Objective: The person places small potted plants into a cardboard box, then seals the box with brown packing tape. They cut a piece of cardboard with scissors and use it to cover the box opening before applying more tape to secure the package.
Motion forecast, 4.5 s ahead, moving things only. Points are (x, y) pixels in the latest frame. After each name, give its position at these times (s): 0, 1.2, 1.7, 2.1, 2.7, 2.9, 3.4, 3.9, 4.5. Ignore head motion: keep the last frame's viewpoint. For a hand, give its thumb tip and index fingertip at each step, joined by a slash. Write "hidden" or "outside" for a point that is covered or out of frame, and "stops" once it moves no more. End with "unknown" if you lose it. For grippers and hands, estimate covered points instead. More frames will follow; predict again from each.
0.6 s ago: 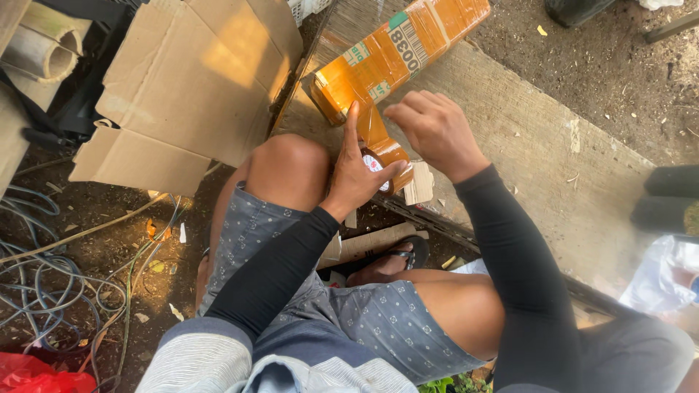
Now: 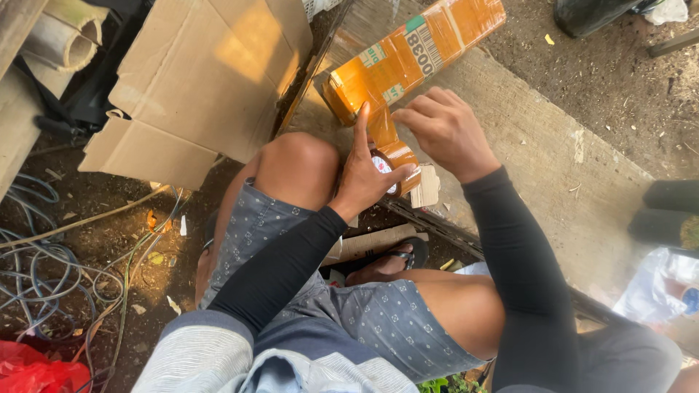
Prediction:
orange tape-wrapped cardboard box: (410, 57) (413, 53) (407, 51) (419, 55) (407, 39) (417, 43) (415, 42) (425, 28) (384, 53)
roll of brown packing tape: (394, 169) (392, 220) (387, 215) (404, 164) (511, 204) (544, 215) stops
small cardboard scrap: (425, 186) (425, 186) (425, 186) (425, 186) (425, 186) (425, 186) (425, 186) (425, 186) (359, 230)
left hand: (410, 169)/(361, 104) (410, 225)/(405, 197) (408, 219)/(403, 189) (420, 199)/(402, 129) (351, 105)/(365, 21) (373, 102)/(371, 21) (372, 98)/(323, 9) (427, 58)/outside (392, 72)/outside
right hand: (405, 122)/(397, 117) (366, 127)/(364, 65) (351, 116)/(349, 55) (412, 171)/(420, 144) (509, 190)/(521, 194) (463, 156)/(461, 153) (427, 150)/(431, 121) (519, 189)/(527, 183) (411, 179)/(424, 171)

